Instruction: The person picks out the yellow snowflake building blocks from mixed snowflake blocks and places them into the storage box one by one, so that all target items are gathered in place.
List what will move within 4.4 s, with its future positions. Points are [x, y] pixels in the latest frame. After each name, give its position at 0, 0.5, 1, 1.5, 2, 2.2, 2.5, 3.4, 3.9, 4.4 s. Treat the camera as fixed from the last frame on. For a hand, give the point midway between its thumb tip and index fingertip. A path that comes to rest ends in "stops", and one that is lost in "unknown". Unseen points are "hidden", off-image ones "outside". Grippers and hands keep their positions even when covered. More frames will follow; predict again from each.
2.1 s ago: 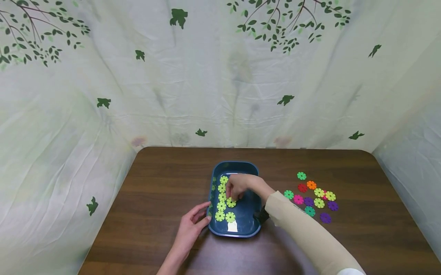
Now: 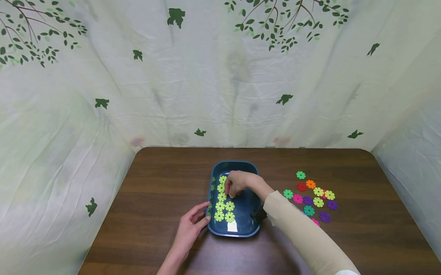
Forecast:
right hand: [222, 195] [222, 186] [229, 185] [251, 184] [278, 196] [291, 196] [307, 192] [322, 194] [321, 195] [325, 196]

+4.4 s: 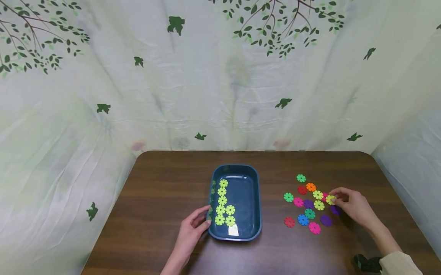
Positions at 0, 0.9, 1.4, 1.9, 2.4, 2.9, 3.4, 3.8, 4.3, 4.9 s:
yellow snowflake block: [331, 199] [315, 200] [303, 195] [285, 192] [269, 189] [253, 188] [241, 190] [233, 193] [232, 195] [231, 198]
right hand: [325, 199] [310, 197] [297, 194] [281, 192] [266, 187] [249, 186] [236, 189] [228, 192] [225, 192] [225, 196]

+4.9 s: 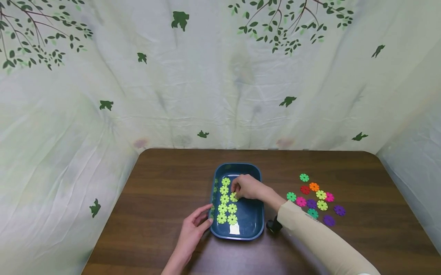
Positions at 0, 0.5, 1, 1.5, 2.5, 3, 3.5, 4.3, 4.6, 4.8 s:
right hand: [227, 194] [226, 195] [226, 195] [224, 192] [252, 192] [277, 196] [302, 198] [314, 206] stops

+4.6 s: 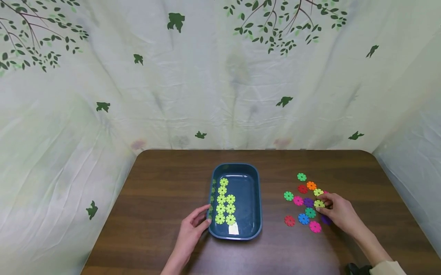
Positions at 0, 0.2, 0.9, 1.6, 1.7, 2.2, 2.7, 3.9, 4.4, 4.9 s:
yellow snowflake block: [319, 204] [319, 204] [317, 204] [302, 196] [299, 195] [283, 187] [267, 183] [233, 183] [232, 185] [232, 187]
right hand: [310, 205] [310, 205] [310, 203] [296, 196] [294, 194] [278, 188] [263, 184] [228, 182] [226, 184] [225, 185]

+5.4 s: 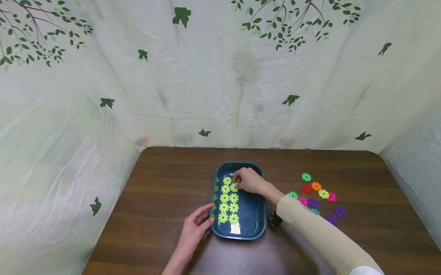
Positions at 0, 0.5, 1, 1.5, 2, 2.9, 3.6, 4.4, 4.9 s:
right hand: [228, 184] [227, 186] [228, 181] [235, 186] [251, 188] [295, 194] [317, 195] [317, 193] [315, 189]

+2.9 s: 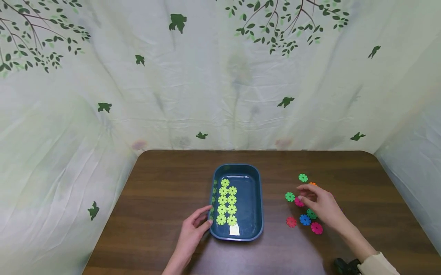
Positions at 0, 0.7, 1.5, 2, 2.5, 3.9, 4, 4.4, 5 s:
yellow snowflake block: hidden [320, 193] [321, 192] [318, 190] [304, 187] [258, 182] [254, 182] [242, 180] [236, 179]
right hand: [291, 194] [313, 195] [314, 193] [311, 190] [298, 188] [253, 181] [250, 181] [237, 179] [229, 178]

